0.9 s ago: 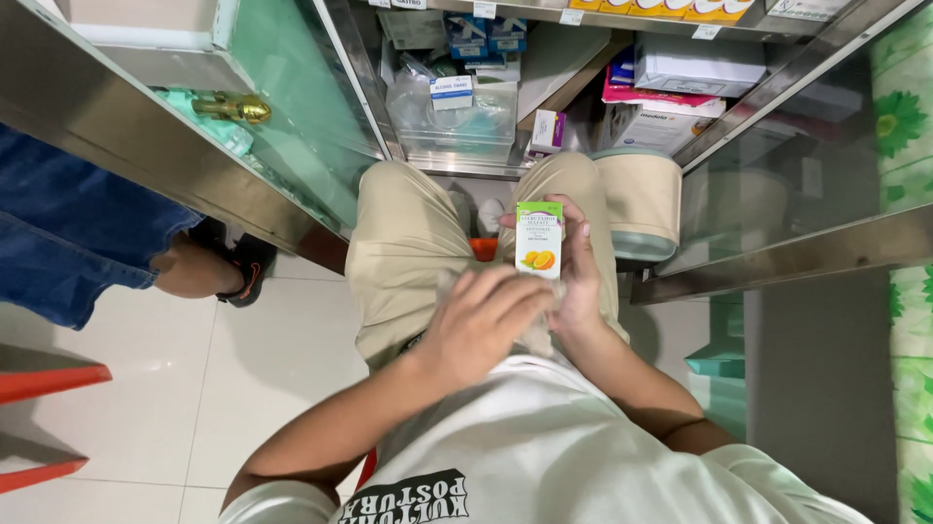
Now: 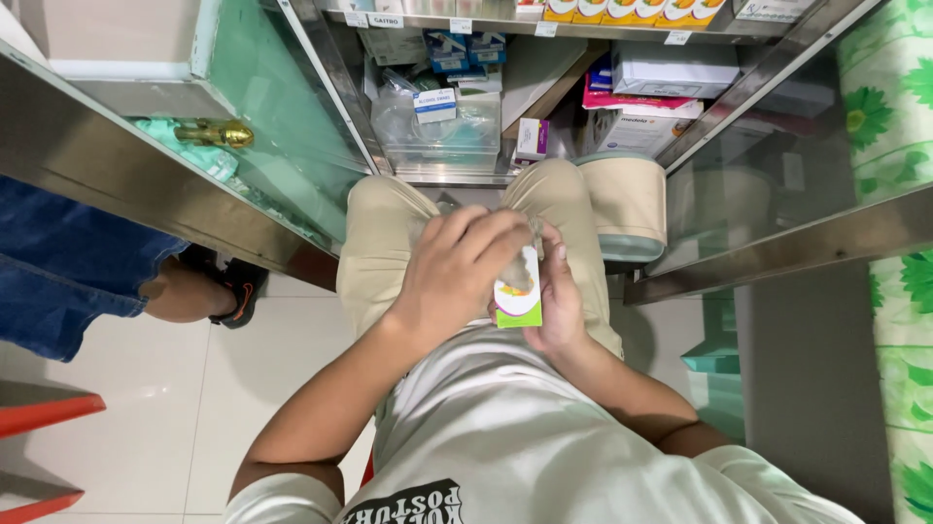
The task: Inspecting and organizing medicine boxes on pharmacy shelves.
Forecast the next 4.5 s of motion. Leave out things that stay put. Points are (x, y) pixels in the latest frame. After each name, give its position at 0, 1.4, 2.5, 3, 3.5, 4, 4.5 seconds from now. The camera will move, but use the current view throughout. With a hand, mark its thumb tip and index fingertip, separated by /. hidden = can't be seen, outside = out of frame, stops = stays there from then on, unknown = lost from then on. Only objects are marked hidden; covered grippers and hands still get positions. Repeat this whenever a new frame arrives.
green and white medicine box: (518, 287) (521, 292) (539, 261) (534, 257) (532, 273) (523, 285) (525, 267)
small grey wiping cloth: (513, 266) (522, 267) (529, 338) (526, 351) (527, 288) (522, 263) (521, 304)
left hand: (518, 254)/(533, 227) (523, 256)/(540, 227) (524, 339)/(549, 323) (537, 336)/(557, 320) (523, 276)/(548, 250) (521, 252)/(540, 220) (498, 289)/(537, 264)
right hand: (564, 250)/(532, 221) (563, 256)/(529, 230) (553, 254)/(546, 212) (569, 229)/(514, 221) (557, 249)/(542, 216) (548, 251)/(535, 225) (537, 259)/(531, 216)

